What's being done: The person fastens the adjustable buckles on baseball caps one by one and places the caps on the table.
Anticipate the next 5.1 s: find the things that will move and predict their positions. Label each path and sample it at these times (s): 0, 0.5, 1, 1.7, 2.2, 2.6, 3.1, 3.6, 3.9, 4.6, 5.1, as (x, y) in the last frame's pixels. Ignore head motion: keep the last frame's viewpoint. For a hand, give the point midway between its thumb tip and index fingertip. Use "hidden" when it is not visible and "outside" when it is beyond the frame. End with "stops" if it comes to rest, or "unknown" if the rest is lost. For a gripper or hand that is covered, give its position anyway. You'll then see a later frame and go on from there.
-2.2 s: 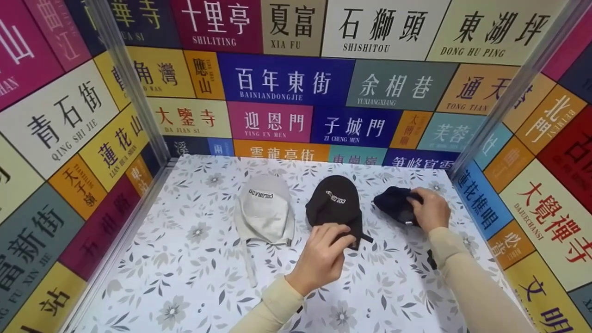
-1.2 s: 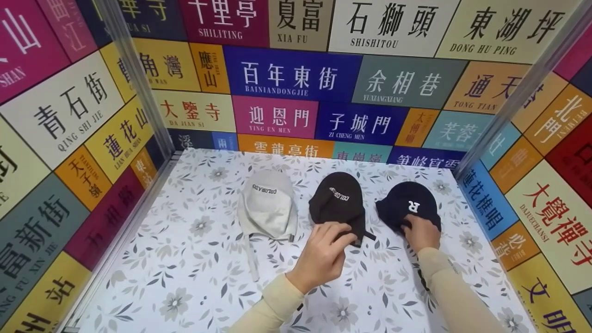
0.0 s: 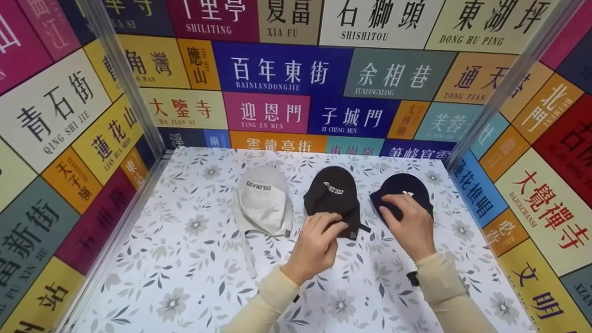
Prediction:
dark brown baseball cap: (332, 200) (332, 200) (332, 200) (330, 200) (331, 198) (329, 200) (320, 203) (322, 208) (326, 213) (332, 223) (336, 215)
left hand: (345, 225) (344, 223) (341, 223) (328, 223) (322, 222) (325, 221) (325, 220) (328, 223) (331, 232) (340, 236) (336, 218)
right hand: (386, 198) (378, 229) (376, 220) (340, 206) (337, 213) (339, 206) (340, 191) (342, 188) (345, 192) (348, 195) (358, 182)

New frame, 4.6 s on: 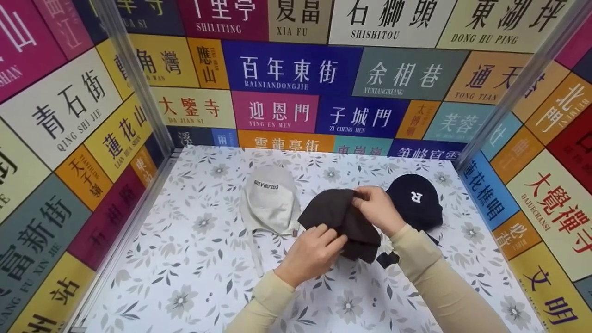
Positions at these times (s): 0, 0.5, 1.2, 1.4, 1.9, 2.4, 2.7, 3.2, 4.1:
dark brown baseball cap: (340, 223) (345, 215) (326, 220) (326, 227) (328, 226) (333, 237) (336, 237) (339, 259) (327, 198)
left hand: (348, 236) (345, 218) (348, 223) (345, 222) (349, 228) (350, 231) (347, 225) (326, 202) (344, 187)
right hand: (357, 196) (366, 182) (350, 205) (341, 205) (332, 203) (335, 210) (346, 206) (340, 219) (357, 181)

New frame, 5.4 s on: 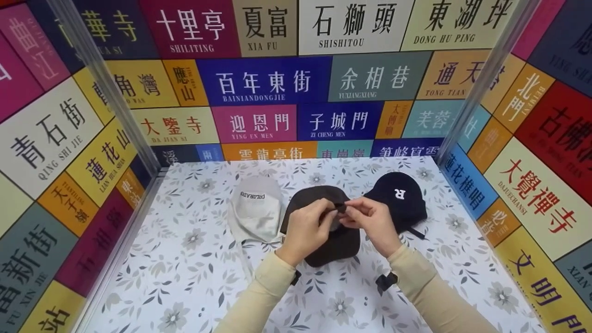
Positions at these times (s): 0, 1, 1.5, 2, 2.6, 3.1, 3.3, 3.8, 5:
left hand: (340, 206) (339, 208) (340, 210) (340, 209) (342, 212) (336, 212) (335, 213) (334, 223) (334, 220)
right hand: (350, 202) (352, 207) (352, 208) (351, 208) (350, 211) (346, 209) (345, 209) (343, 214) (340, 215)

